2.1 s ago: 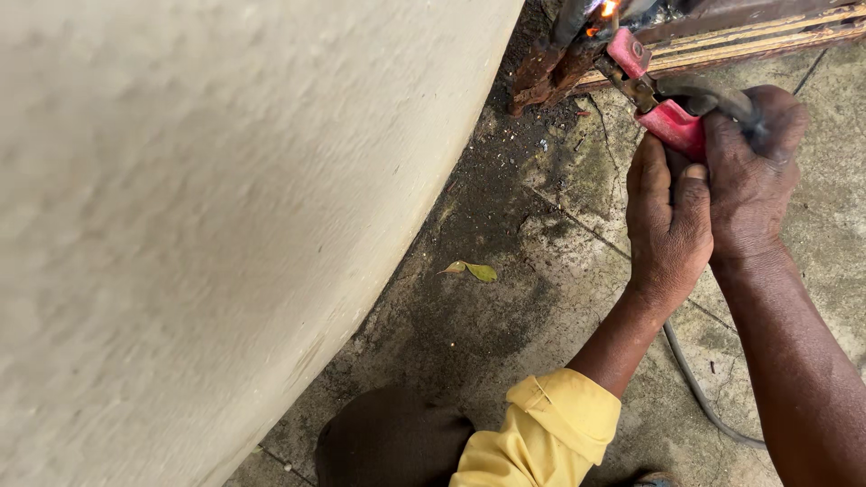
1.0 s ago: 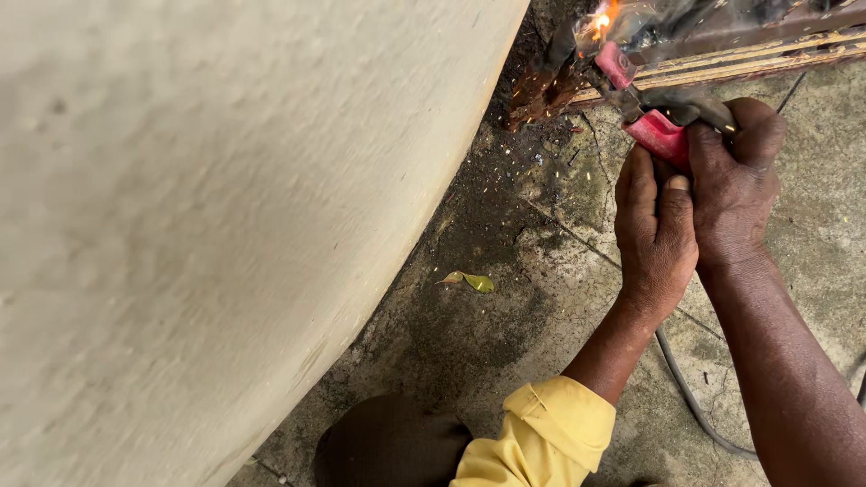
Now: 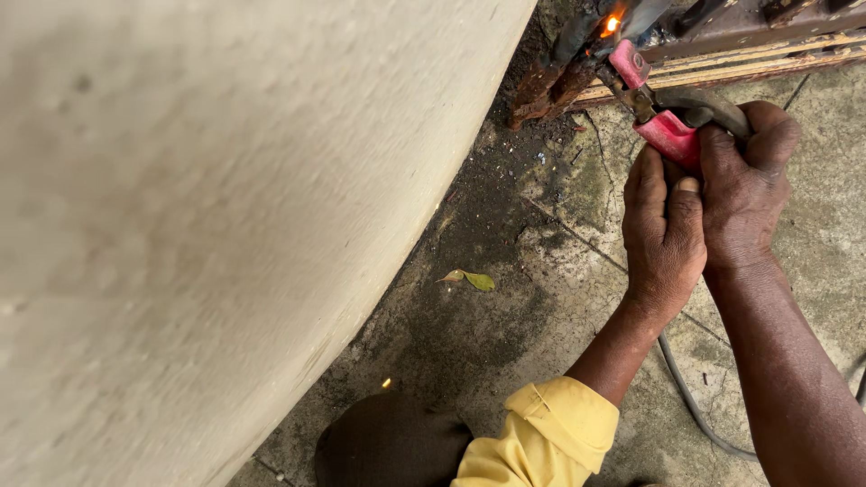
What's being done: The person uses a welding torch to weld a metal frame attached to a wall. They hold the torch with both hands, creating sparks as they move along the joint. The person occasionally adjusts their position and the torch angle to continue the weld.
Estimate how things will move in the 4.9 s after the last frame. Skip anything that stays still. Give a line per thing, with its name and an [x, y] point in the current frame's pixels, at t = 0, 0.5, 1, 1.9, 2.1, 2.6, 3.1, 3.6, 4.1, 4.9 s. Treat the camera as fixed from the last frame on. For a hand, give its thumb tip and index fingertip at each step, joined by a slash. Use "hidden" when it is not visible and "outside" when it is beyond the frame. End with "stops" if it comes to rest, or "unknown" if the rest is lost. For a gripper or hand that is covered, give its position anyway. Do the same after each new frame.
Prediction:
red welding torch (electrode holder): [662, 126] [655, 123] [661, 120] [662, 117] [658, 120] [663, 122] [665, 122] [664, 123] [668, 147] [673, 186]
left hand: [689, 182]/[655, 138] [683, 182]/[646, 140] [686, 184]/[650, 142] [689, 179]/[653, 137] [687, 180]/[651, 135] [688, 183]/[653, 140] [690, 181]/[653, 137] [689, 183]/[657, 140] [721, 187]/[691, 195] [700, 166]/[699, 188]
right hand: [715, 143]/[743, 123] [706, 134]/[739, 112] [713, 133]/[746, 111] [716, 134]/[746, 113] [712, 126]/[743, 107] [715, 139]/[743, 119] [715, 139]/[744, 119] [718, 141]/[746, 123] [642, 189]/[657, 183] [661, 168]/[662, 173]

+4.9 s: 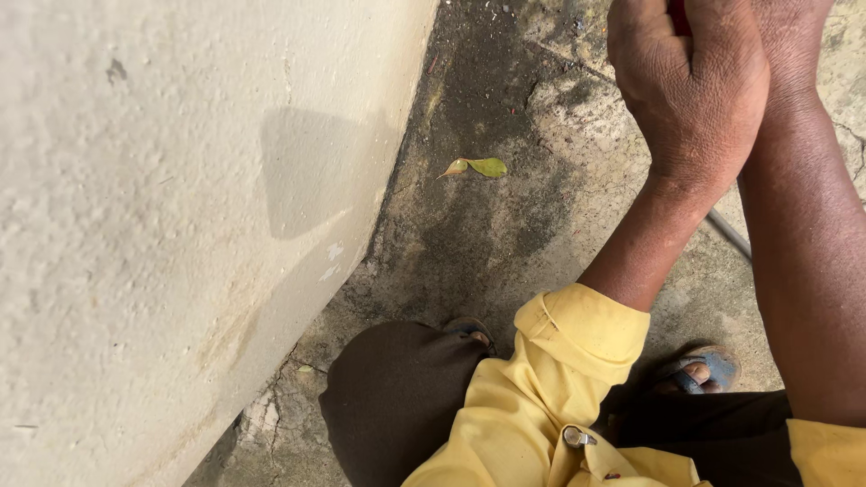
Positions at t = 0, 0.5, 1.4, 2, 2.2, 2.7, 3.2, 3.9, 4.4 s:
red welding torch (electrode holder): [679, 14] outside outside outside outside outside outside outside outside
left hand: outside/[720, 7] [688, 31]/[671, 31] [685, 8]/outside [682, 37]/outside [681, 35]/outside [662, 45]/outside [676, 33]/outside [666, 42]/outside [679, 36]/outside
right hand: outside [657, 4]/[662, 15] [683, 27]/outside outside outside outside outside outside outside

